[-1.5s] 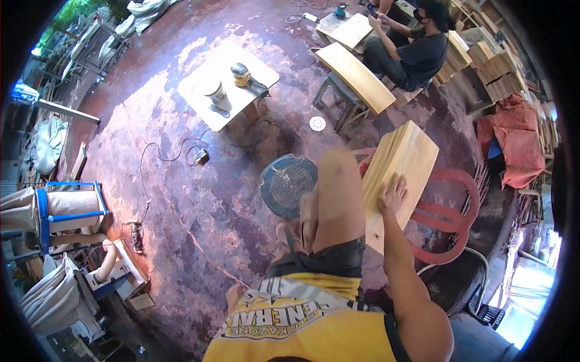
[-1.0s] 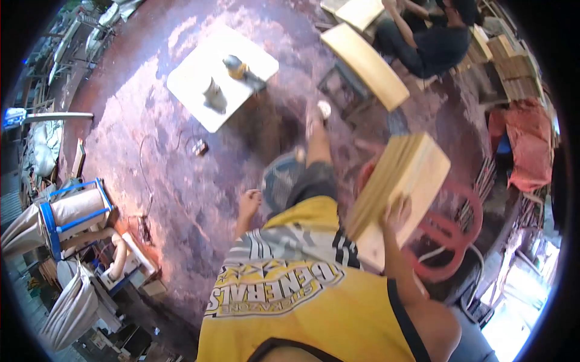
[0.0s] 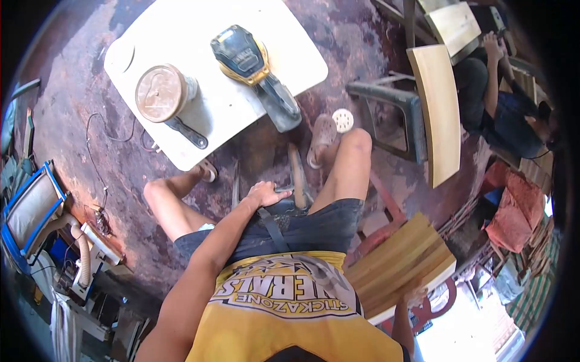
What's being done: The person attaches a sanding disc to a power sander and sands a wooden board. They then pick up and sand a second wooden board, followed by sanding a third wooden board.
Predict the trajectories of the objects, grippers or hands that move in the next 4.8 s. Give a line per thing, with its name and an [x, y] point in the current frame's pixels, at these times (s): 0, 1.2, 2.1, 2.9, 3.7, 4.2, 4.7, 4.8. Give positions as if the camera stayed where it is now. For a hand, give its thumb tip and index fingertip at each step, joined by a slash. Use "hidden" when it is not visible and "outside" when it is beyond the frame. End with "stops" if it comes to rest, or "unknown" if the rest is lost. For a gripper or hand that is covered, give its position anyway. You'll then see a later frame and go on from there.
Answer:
yellow and black power sander: [249, 63] [249, 63] [249, 63] [249, 63] [227, 54] [200, 68] stops
round tub of wood filler: [165, 92] [165, 92] [145, 63] [130, 30] [133, 30] [126, 23] [140, 12] [141, 10]
putty knife with dark handle: [186, 131] [176, 122] [121, 141] [120, 134] [118, 42] [119, 55] [145, 19] [148, 18]
left hand: [291, 191]/[274, 186] [191, 127]/[165, 126] [121, 150]/[114, 142] [121, 146]/[117, 141] [82, 62]/[84, 61] [116, 58]/[107, 59] [112, 66]/[110, 57] [116, 63]/[114, 55]
right hand: [423, 279]/[427, 287] [389, 194]/[394, 187] [135, 92]/[126, 50] [117, 63]/[116, 14] [212, 61]/[219, 27] [84, 54]/outside [113, 37]/outside [116, 36]/outside

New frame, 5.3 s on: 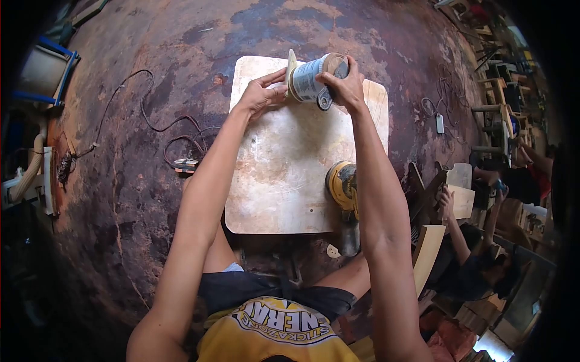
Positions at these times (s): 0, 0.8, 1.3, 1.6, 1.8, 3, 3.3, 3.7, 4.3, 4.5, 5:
round tub of wood filler: [315, 78] [315, 79] [314, 76] [316, 77] [314, 76] [326, 77] [327, 76] [323, 74] [313, 68] [291, 57] [278, 66]
putty knife with dark handle: [328, 91] [324, 91] [320, 88] [320, 90] [314, 91] [322, 92] [321, 91] [322, 87] [318, 88] [295, 77] [280, 83]
pale yellow sanding disc: hidden hidden hidden hidden hidden [276, 98] [276, 98] [244, 99] [247, 90] [251, 89] [218, 58]
pale yellow sanding disc: [291, 74] [292, 76] [281, 85] [285, 86] [283, 86] [292, 76] [291, 68] [269, 87] [254, 80] stops
left hand: [288, 85]/[286, 70] [280, 72]/[275, 61] [259, 73]/[259, 65] [265, 72]/[264, 68] [267, 67]/[267, 61] [281, 70]/[279, 58] [274, 52]/[282, 42] [258, 62]/[249, 58] [255, 53]/[243, 55] [258, 51]/[246, 50] [221, 30]/[214, 38]
right hand: [318, 75]/[348, 56] [317, 75]/[349, 56] [312, 75]/[348, 56] [315, 79]/[352, 60] [311, 80]/[348, 59] [326, 76]/[360, 67] [326, 75]/[358, 65] [322, 73]/[355, 61] [308, 84]/[326, 43] [279, 73]/[303, 31] [266, 79]/[287, 39]

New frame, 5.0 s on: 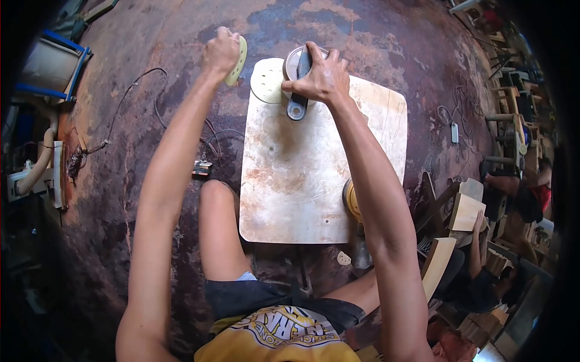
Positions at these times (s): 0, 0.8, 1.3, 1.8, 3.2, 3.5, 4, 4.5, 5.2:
yellow and black power sander: [352, 201] [352, 201] [368, 204] [342, 243] [338, 261] [340, 244] [335, 236] [349, 230] [371, 171]
putty knife with dark handle: [300, 91] [288, 83] [292, 79] stops
pale yellow sanding disc: [236, 62] [266, 238] [280, 250] [252, 284] [243, 292] [236, 280] [238, 278] [250, 266] [331, 197]
left hand: [238, 32]/[231, 40] [239, 211]/[249, 218] [262, 235]/[267, 233] [246, 265]/[252, 264] [227, 290]/[234, 271] [219, 277]/[225, 259] [222, 279]/[230, 254] [234, 264]/[243, 247] [321, 184]/[325, 182]
right hand: [287, 86]/[308, 43] [272, 73]/[302, 29] [364, 210]/[385, 181] [352, 247]/[377, 219] [349, 265]/[376, 236] [339, 252]/[352, 217] [336, 243]/[350, 207] [343, 239]/[382, 215] [341, 203]/[348, 189]

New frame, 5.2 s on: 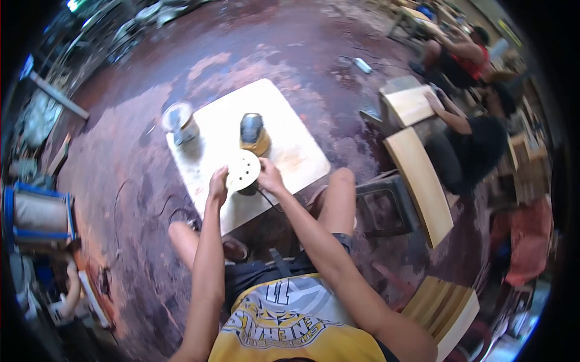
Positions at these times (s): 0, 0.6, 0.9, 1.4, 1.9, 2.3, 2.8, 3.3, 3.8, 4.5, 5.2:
yellow and black power sander: [253, 136] [254, 148] [248, 142] [248, 196] [238, 203] [248, 205] [256, 225] [253, 226] [251, 226] [255, 220] [240, 215]
pale yellow sanding disc: [242, 170] [217, 212] [236, 233] [206, 220] [202, 194] [225, 188] [240, 195] [240, 196] [241, 197] [234, 197] [218, 221]
left hand: [227, 166]/[233, 165] [216, 196]/[230, 193] [223, 233]/[225, 228] [195, 229]/[197, 209] [199, 208]/[199, 195] [217, 200]/[214, 186] [218, 191]/[217, 188] [218, 187]/[217, 186] [220, 188]/[218, 186] [231, 207]/[229, 197] [217, 225]/[229, 210]
right hand: [250, 169]/[252, 158] [269, 182]/[274, 164] [244, 165]/[250, 129] [265, 185]/[253, 193] [246, 186]/[242, 179] [241, 188]/[245, 173] [251, 191]/[251, 179] [251, 189]/[260, 196] [252, 189]/[260, 194] [247, 184]/[252, 182] [248, 195]/[243, 173]

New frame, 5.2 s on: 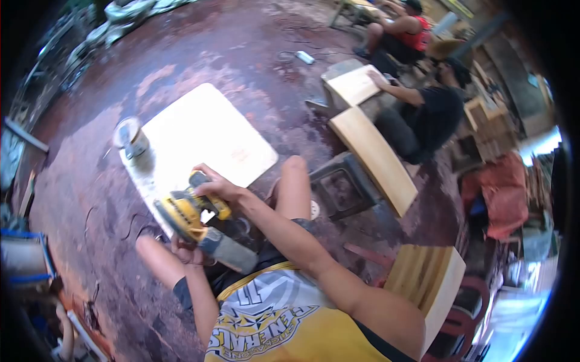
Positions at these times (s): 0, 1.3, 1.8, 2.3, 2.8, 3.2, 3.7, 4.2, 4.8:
yellow and black power sander: [192, 214] [169, 155] [179, 186] [198, 150] [206, 106] [209, 102] [262, 123] [278, 108] [214, 134]
pale yellow sanding disc: [172, 223] hidden [165, 200] [182, 152] hidden hidden hidden hidden hidden
left hand: [175, 229]/[185, 213] [189, 232]/[186, 226] [178, 234]/[166, 229] [185, 220]/[167, 214] [184, 218]/[166, 212] [186, 216]/[167, 211] [189, 137]/[169, 132] [179, 179]/[164, 167] [260, 242]/[263, 232]
right hand: [195, 192]/[190, 173] [161, 153]/[154, 134] [182, 182]/[173, 161] [208, 140]/[211, 128] [214, 97]/[222, 85] [219, 93]/[228, 82] [272, 119]/[286, 110] [291, 102]/[305, 94] [217, 131]/[218, 110]

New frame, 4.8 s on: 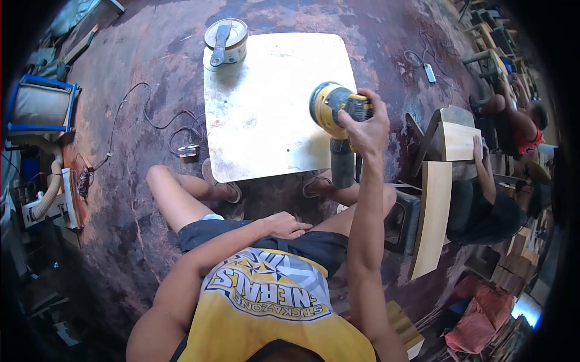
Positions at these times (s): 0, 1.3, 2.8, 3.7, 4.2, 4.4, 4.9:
yellow and black power sander: [339, 110] [351, 207] [345, 245] [347, 214] [348, 202] [349, 201] [344, 195]
pale yellow sanding disc: hidden hidden hidden hidden [361, 185] [359, 183] [342, 171]
light wooden board with knots: [414, 349] [414, 349] [322, 359] [344, 251] [227, 169] [244, 178] [278, 138]
left hand: [301, 230]/[309, 222] [415, 326]/[419, 320] [354, 339]/[355, 328] [220, 295]/[243, 253] [150, 247]/[155, 215] [174, 248]/[177, 209] [202, 170]/[203, 164]
right hand: [346, 111]/[361, 90] [362, 223]/[361, 214] [321, 283]/[321, 271] [357, 243]/[352, 228] [364, 217]/[356, 200] [365, 217]/[357, 200] [373, 203]/[367, 191]

